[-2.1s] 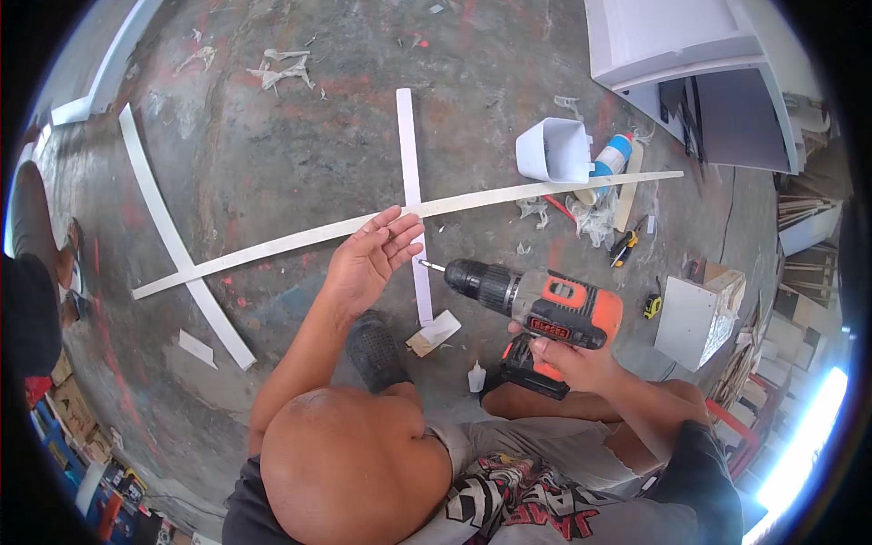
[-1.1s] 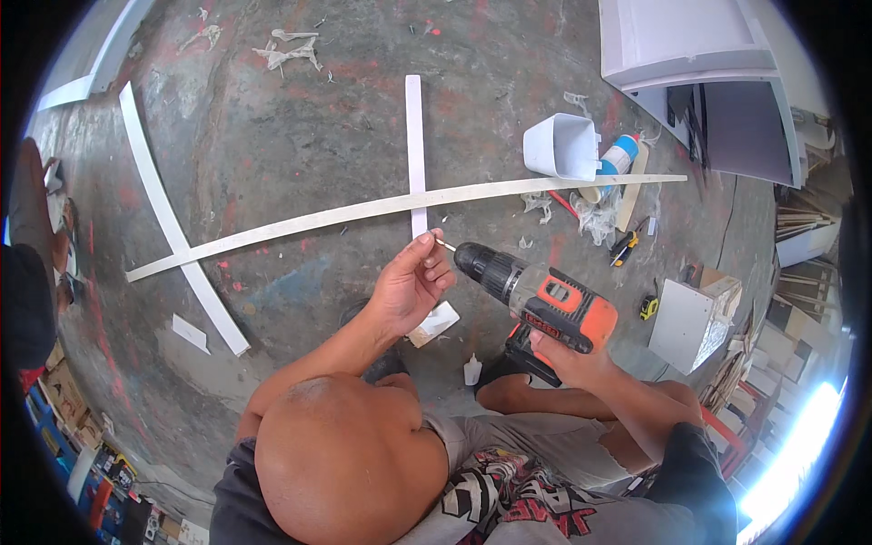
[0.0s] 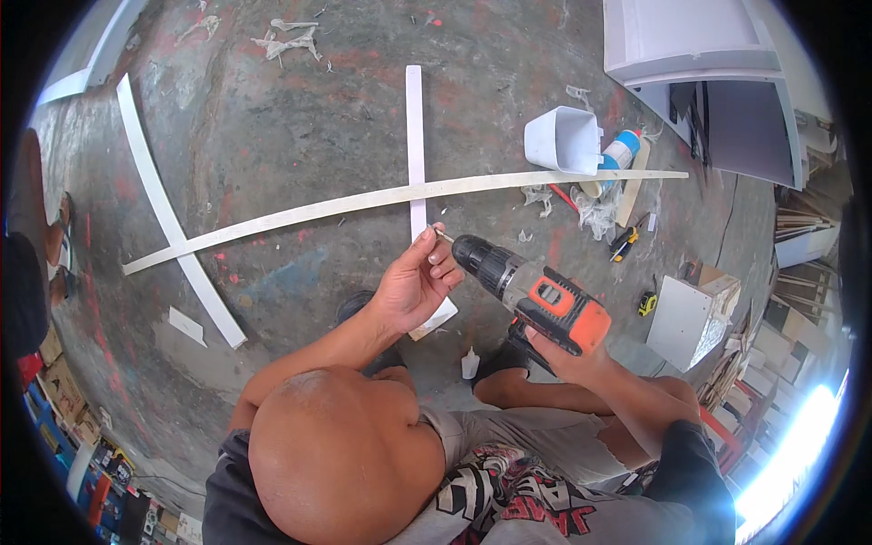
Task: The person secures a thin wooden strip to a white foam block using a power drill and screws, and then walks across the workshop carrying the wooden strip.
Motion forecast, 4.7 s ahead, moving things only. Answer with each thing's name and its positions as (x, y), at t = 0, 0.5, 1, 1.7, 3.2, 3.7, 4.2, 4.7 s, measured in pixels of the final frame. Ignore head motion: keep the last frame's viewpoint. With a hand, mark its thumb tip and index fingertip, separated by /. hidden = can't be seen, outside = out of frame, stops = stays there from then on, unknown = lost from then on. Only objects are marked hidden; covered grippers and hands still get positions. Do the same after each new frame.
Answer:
orange and black cordless drill: (541, 300) (528, 302) (527, 269) (496, 229) (457, 182) (465, 183) stops
left hand: (428, 228)/(441, 232) (442, 244)/(447, 245) (416, 206)/(417, 184) stops
right hand: (529, 340)/(534, 303) (527, 335)/(534, 297) (522, 311)/(537, 259) (492, 261)/(489, 238) (476, 212)/(472, 174) (484, 215)/(485, 186) (484, 214)/(486, 185) (482, 216)/(472, 175)

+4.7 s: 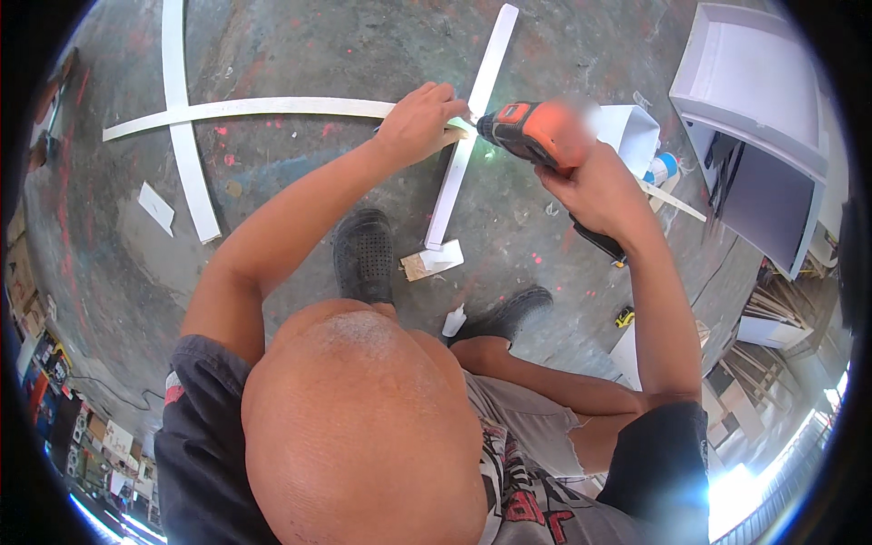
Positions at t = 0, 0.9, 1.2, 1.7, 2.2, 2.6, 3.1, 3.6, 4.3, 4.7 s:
orange and black cordless drill: (538, 135) (516, 237) (498, 258) (498, 249) stops
long thin wooden strip: (463, 125) (456, 124) (452, 124) (446, 112) (462, 71) (498, 74) (514, 106) (465, 127) (469, 129) (449, 141)
narrow white foam block: (466, 128) (466, 128) (466, 128) (483, 138) (488, 137) (518, 120) (487, 78) (462, 73) stops
left hand: (459, 132)/(464, 116) (459, 128)/(463, 112) (457, 128)/(460, 110) (491, 128)/(496, 105) (550, 89)/(530, 78) (621, 105)/(596, 96) (626, 159)/(635, 145) (554, 27)/(588, 24) (366, 47)/(372, 38) (413, 90)/(422, 84)
right hand: (547, 169)/(546, 126) (531, 259)/(545, 222) (515, 267)/(517, 238) (493, 209)/(488, 187) (480, 170)/(469, 169) (510, 154)/(530, 141) (485, 135)/(515, 105) (572, 164)/(571, 153) (599, 187)/(589, 192) (558, 197)/(562, 192)

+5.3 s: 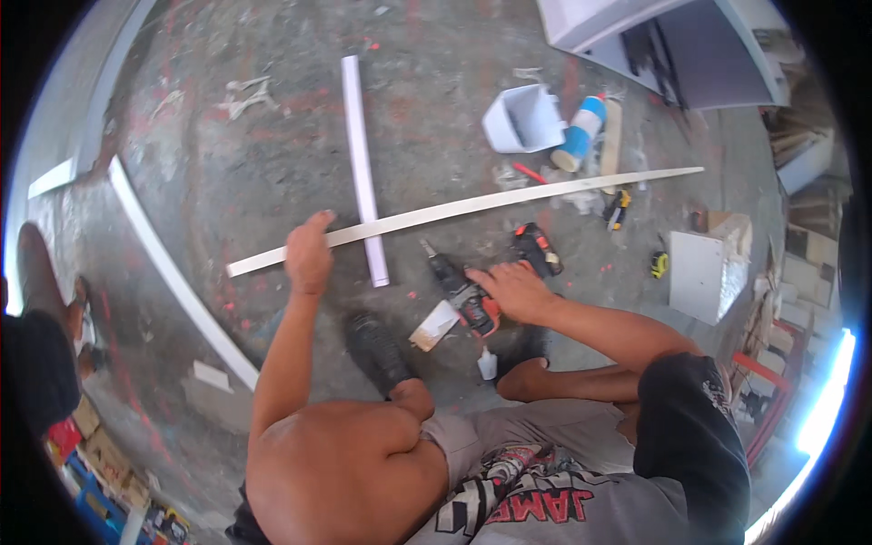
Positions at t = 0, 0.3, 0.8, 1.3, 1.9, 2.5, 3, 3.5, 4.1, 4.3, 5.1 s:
orange and black cordless drill: (484, 293) (463, 313) (459, 291) (445, 299) (466, 249) (449, 226) (448, 225) (447, 223) (446, 219) (447, 219) (419, 211)
long thin wooden strip: (443, 211) (440, 204) (425, 212) (425, 212) (425, 212) (422, 213) (424, 211) (427, 209) (427, 208) (427, 209) (417, 202)
left hand: (315, 236)/(323, 214) (270, 224)/(267, 207) (359, 252)/(363, 239) (360, 250)/(372, 238) (372, 250)/(365, 241) (367, 230)/(363, 215) (367, 232)/(363, 215) (369, 230)/(377, 216) (369, 231)/(378, 216) (369, 231)/(377, 216) (369, 227)/(359, 203)
right hand: (493, 296)/(470, 272) (485, 324)/(457, 282) (472, 328)/(463, 279) (464, 324)/(455, 274) (470, 284)/(467, 242) (450, 257)/(453, 236) (451, 257)/(454, 234) (449, 254)/(450, 234) (447, 251)/(444, 230) (450, 253)/(443, 230) (436, 241)/(431, 211)

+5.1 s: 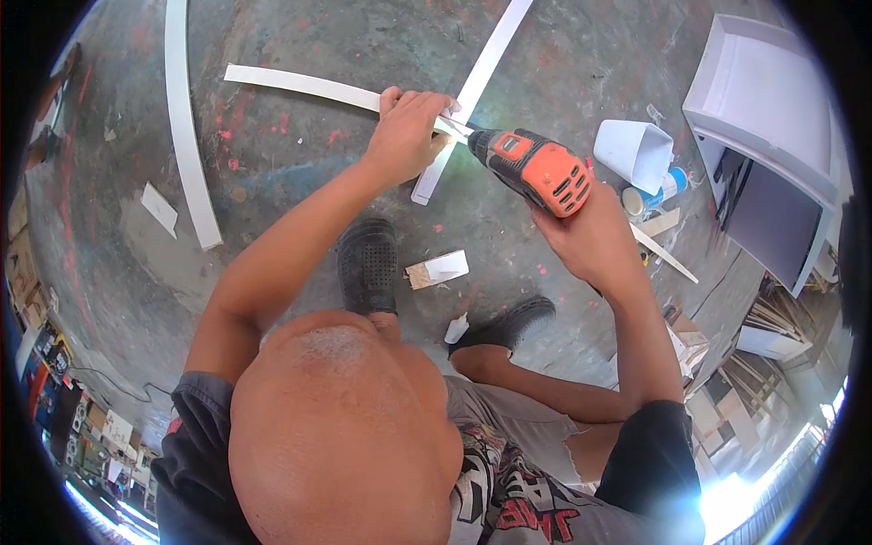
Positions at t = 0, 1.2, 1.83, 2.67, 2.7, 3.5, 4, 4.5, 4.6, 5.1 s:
orange and black cordless drill: (535, 169) (567, 173) (496, 276) (515, 280) stops
long thin wooden strip: (459, 132) (466, 134) (459, 145) (419, 132) (419, 132) (414, 133) (400, 155) (408, 163) (407, 164) (401, 162)
red pencil: (592, 173) (592, 173) (592, 173) (592, 173) (592, 173) (586, 162) (636, 203) (680, 306) (693, 317) (636, 251)
crumpled clear plastic scrap: (606, 217) (606, 217) (606, 217) (606, 217) (606, 217) (606, 217) (577, 192) (643, 257) (653, 275) (665, 276)
left hand: (444, 136)/(454, 108) (447, 136)/(450, 124) (432, 135)/(441, 123) (181, 114)/(187, 93) (179, 115)/(183, 93) (377, 148)/(388, 130) (330, 180)/(305, 183) (318, 178)/(290, 188) (314, 178)/(288, 188) (307, 173)/(292, 169)
right hand: (538, 209)/(550, 178) (549, 214)/(558, 186) (497, 281)/(488, 256) (533, 270)/(536, 251) (539, 269)/(542, 251) (573, 177)/(579, 175) (628, 197)/(628, 200) (680, 301)/(684, 296) (695, 311)/(700, 309) (633, 248)/(644, 248)

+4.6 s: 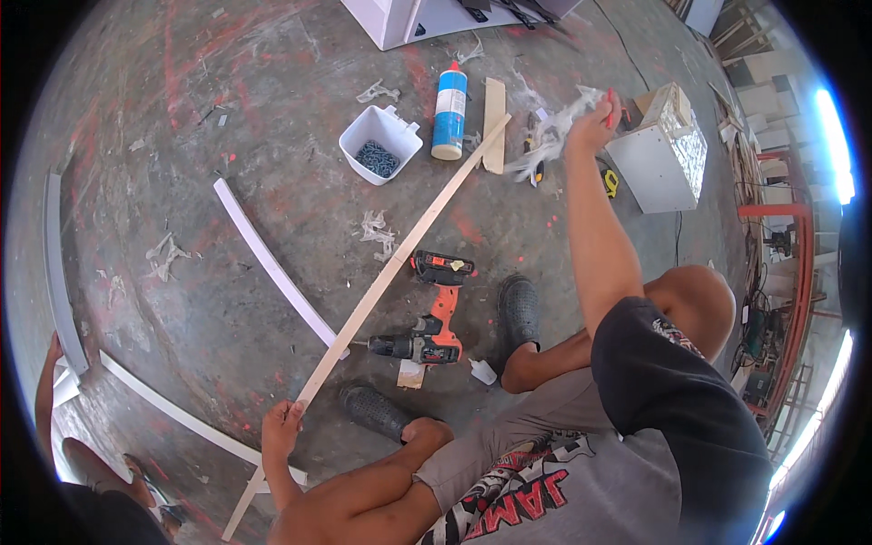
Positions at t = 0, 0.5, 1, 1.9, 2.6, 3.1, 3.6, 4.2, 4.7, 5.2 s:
long thin wooden strip: (365, 307) (359, 309) (360, 311) (511, 463) outside outside outside outside outside hidden
red pencil: (609, 109) (511, 153) (498, 173) (507, 167) hidden hidden hidden hidden hidden hidden
left hand: (298, 403)/(297, 419) (290, 407)/(287, 411) (287, 405)/(275, 399) outside unknown
right hand: (605, 102)/(608, 92) (511, 151)/(518, 137) (503, 179)/(505, 155) (533, 344)/(530, 314) (571, 351)/(536, 313) (570, 117)/(553, 107) outside/(490, 535) (405, 528)/(394, 508) unknown

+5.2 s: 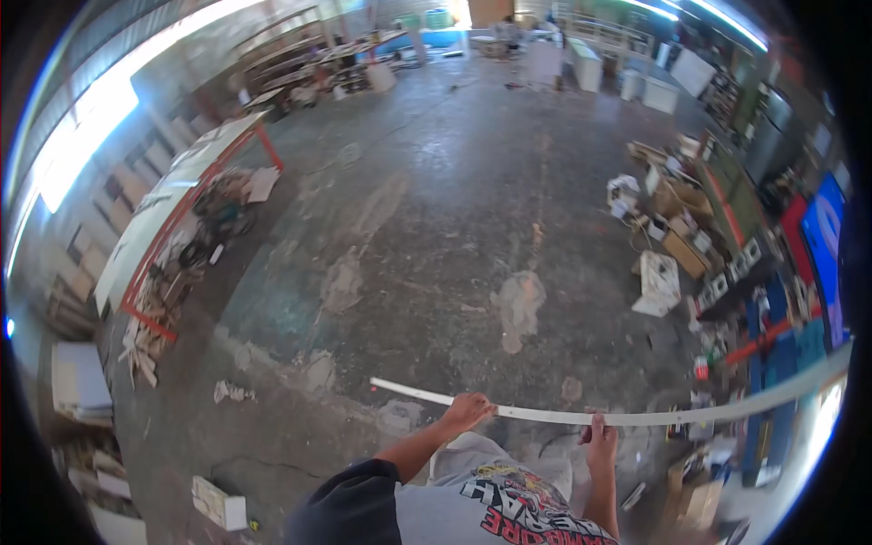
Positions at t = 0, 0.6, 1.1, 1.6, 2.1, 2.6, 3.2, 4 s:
long thin wooden strip: (552, 416) (594, 226) (528, 171) (460, 170) (445, 174) (473, 211) (510, 222) (488, 213)
left hand: (494, 408)/(487, 399) (482, 428)/(478, 429) (486, 376)/(485, 383) (463, 348)/(463, 357) (453, 312)/(442, 321) (470, 253)/(464, 256) (500, 262)/(494, 266) (479, 231)/(471, 233)
right hand: (601, 414)/(588, 413) (582, 227)/(575, 228) (517, 175)/(511, 179) (450, 183)/(445, 186) (440, 188)/(437, 194) (478, 167)/(473, 178) (537, 155)/(537, 160) (614, 269)/(613, 276)

